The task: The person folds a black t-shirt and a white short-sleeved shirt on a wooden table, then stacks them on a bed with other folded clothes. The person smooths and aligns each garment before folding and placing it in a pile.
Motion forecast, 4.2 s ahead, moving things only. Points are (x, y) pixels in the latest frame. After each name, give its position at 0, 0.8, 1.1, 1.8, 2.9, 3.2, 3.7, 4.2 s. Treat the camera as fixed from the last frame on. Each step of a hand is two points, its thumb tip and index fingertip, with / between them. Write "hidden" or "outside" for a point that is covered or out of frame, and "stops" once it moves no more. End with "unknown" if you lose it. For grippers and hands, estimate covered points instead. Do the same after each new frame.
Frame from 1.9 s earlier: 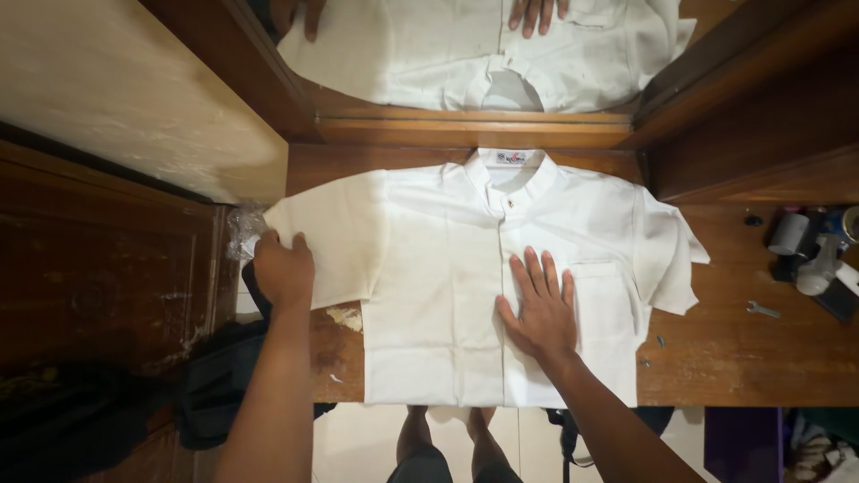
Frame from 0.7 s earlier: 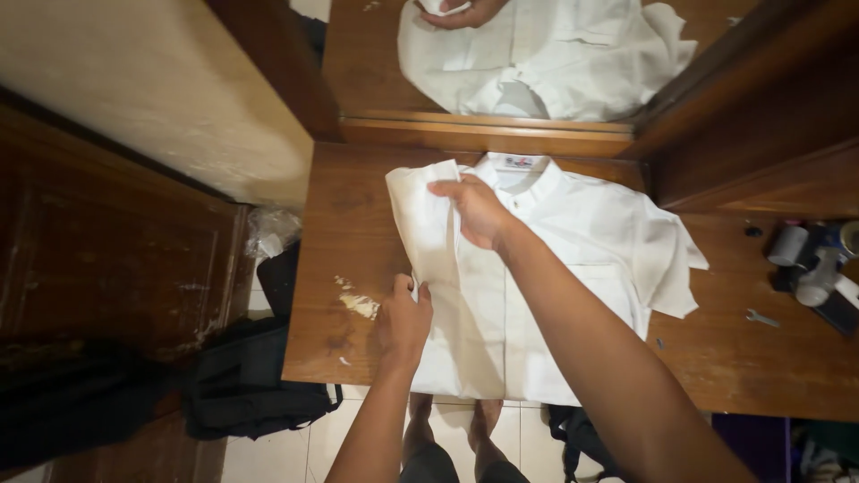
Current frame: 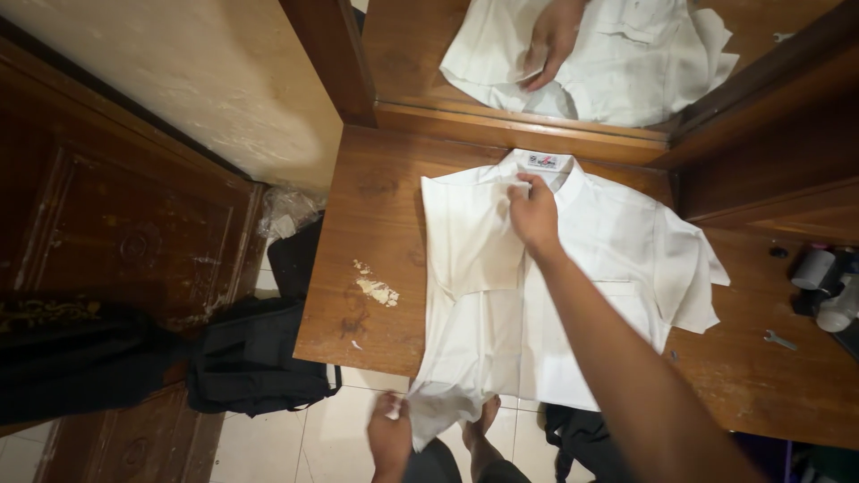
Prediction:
white short-sleeved shirt: (544, 288) (538, 278) (514, 283) (498, 274) (487, 268) (478, 273) (492, 278) (498, 277)
left hand: (404, 400)/(397, 394) (455, 221)/(433, 189) (413, 226)/(392, 198) (690, 246)/(634, 212) (538, 199)/(531, 170) (572, 240)/(578, 209) (480, 230)/(452, 192) (413, 332)/(383, 319)
right hand: (513, 192)/(517, 183) (492, 256)/(493, 223) (654, 296)/(673, 285) (620, 274)/(646, 256) (591, 317)/(606, 286) (561, 276)/(579, 239) (576, 281)/(596, 252) (408, 225)/(401, 185)

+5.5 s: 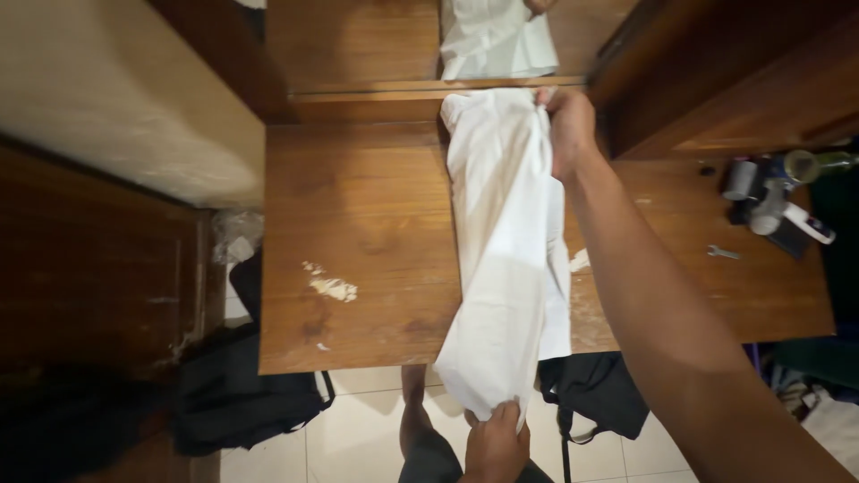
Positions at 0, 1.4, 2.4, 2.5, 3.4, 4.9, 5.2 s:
white short-sleeved shirt: (503, 255) (501, 258) (517, 242) (524, 265) (573, 343) (477, 228) (478, 241)
left hand: (523, 425)/(516, 409) (528, 406)/(516, 406) (488, 235)/(483, 220) (492, 258)/(486, 243) (517, 393)/(518, 357) (432, 157)/(410, 139) (464, 217)/(451, 187)
right hand: (543, 102)/(538, 101) (529, 217)/(531, 208) (550, 268)/(546, 230) (564, 295)/(555, 249) (618, 385)/(582, 297) (509, 158)/(518, 141) (464, 208)/(464, 173)

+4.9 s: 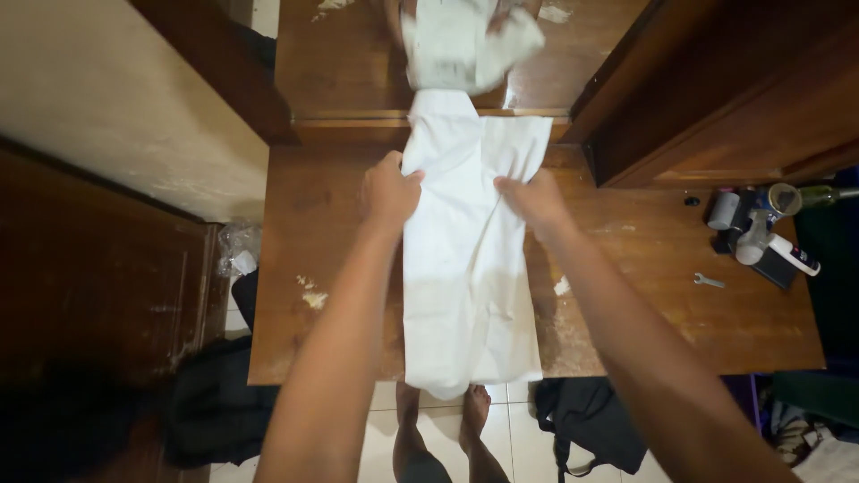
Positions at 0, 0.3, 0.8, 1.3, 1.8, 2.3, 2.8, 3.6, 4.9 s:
white short-sleeved shirt: (467, 248) (469, 261) (475, 263) (471, 268) (475, 276) (471, 274) (473, 272) (478, 264) (471, 303)
left hand: (424, 179)/(405, 161) (456, 237)/(445, 208) (469, 271)/(444, 233) (473, 232)/(460, 204) (459, 212)/(427, 181) (460, 287)/(445, 253) (473, 395)/(450, 371) (421, 347)/(429, 318) (469, 457)/(473, 439)
right hand: (498, 182)/(508, 166) (456, 228)/(457, 195) (446, 212)/(455, 171) (460, 234)/(455, 201) (495, 217)/(513, 184) (490, 276)/(497, 244) (468, 357)/(454, 326) (451, 358)/(439, 322) (510, 436)/(515, 395)

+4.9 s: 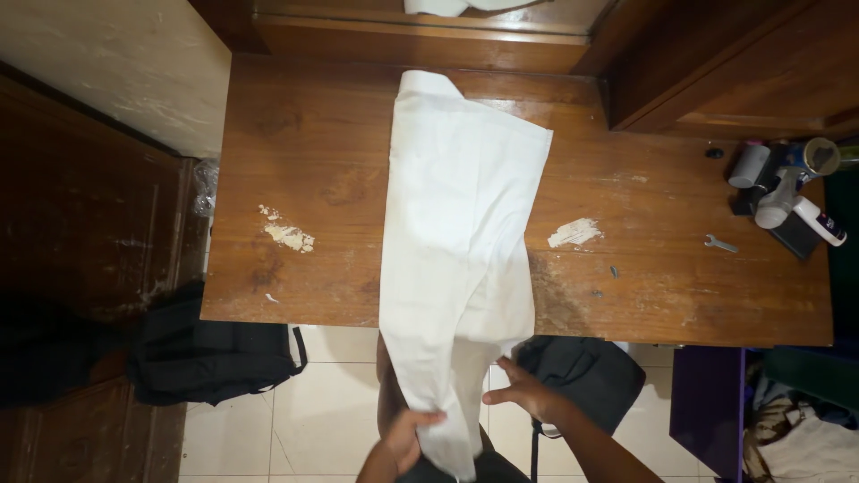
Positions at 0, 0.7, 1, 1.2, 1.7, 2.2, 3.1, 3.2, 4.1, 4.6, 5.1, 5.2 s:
white short-sleeved shirt: (456, 262) (461, 265) (462, 272) (474, 247) (467, 189) (467, 191) (467, 192) (468, 192) (467, 228) (460, 220) stops
left hand: (440, 417)/(446, 400) (449, 398)/(447, 372) (435, 380)/(437, 359) (398, 262)/(423, 262) (451, 206)/(448, 175) (447, 174)/(416, 138) (413, 303)/(429, 267) (414, 294)/(428, 265) (410, 215)/(411, 193) (459, 214)/(452, 176) (375, 234)/(347, 201) (375, 258)/(349, 224)
right hand: (484, 399)/(494, 359) (534, 407)/(500, 376) (536, 396)/(508, 376) (565, 290)/(521, 289) (482, 196)/(475, 172) (490, 175)/(510, 140) (504, 306)/(496, 269) (500, 296)/(491, 260) (536, 222)/(534, 196) (466, 220)/(460, 185) (485, 226)/(498, 187) (480, 251)/(491, 205)

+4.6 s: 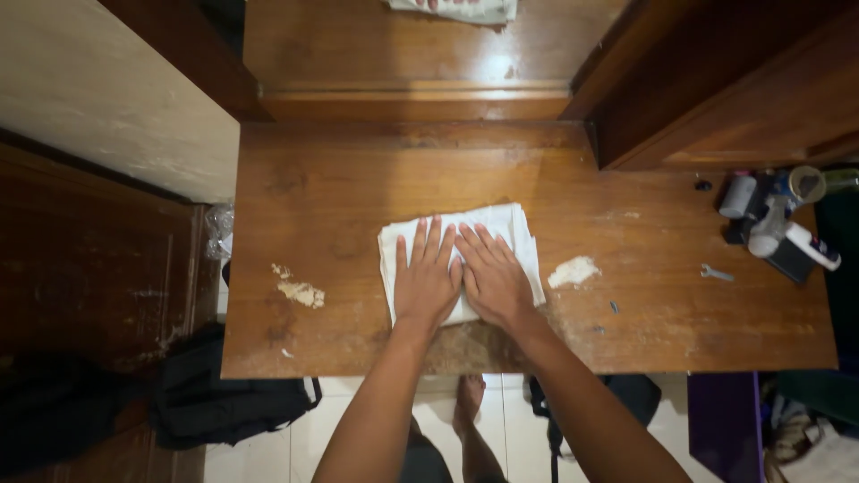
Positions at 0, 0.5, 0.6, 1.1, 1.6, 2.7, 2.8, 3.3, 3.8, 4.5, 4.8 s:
white short-sleeved shirt: (460, 264) (460, 269) (463, 267) (463, 265) (452, 429) outside outside outside outside outside outside
left hand: (459, 259)/(450, 223) (380, 283)/(351, 253) (381, 307)/(354, 276) (416, 342)/(396, 302) (429, 410)/(447, 369) outside outside outside outside outside outside
right hand: (465, 265)/(457, 231) (484, 270)/(493, 232) (481, 296)/(487, 252) (466, 298)/(452, 274) (493, 441)/(481, 399) outside outside outside outside outside outside

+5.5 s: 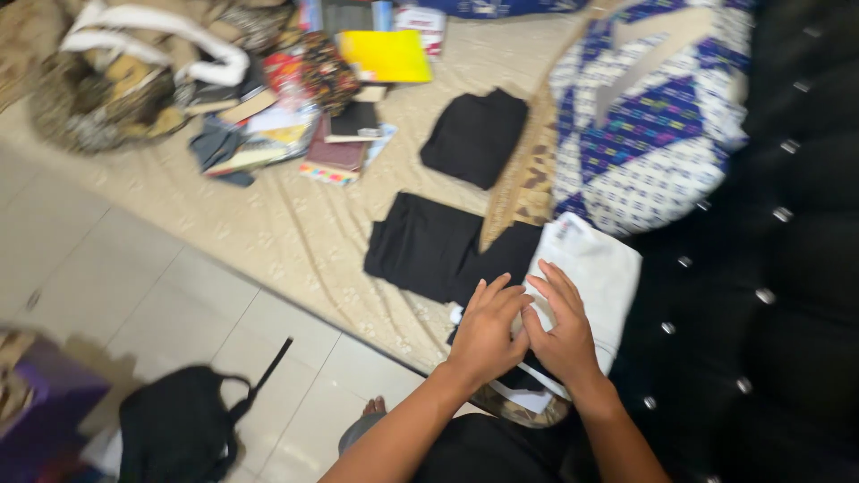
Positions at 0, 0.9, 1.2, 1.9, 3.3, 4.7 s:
white short-sleeved shirt: (580, 293) (580, 293) (580, 293) (580, 293) (580, 293) (561, 290)
left hand: (522, 326)/(527, 303) (109, 383)/(127, 397) (16, 416)/(36, 415) outside (194, 313)/(201, 312) (462, 283)/(451, 282)
right hand: (526, 309)/(527, 281) (96, 378)/(93, 385) (6, 398)/(10, 406) outside (128, 412)/(143, 408) (563, 350)/(587, 360)

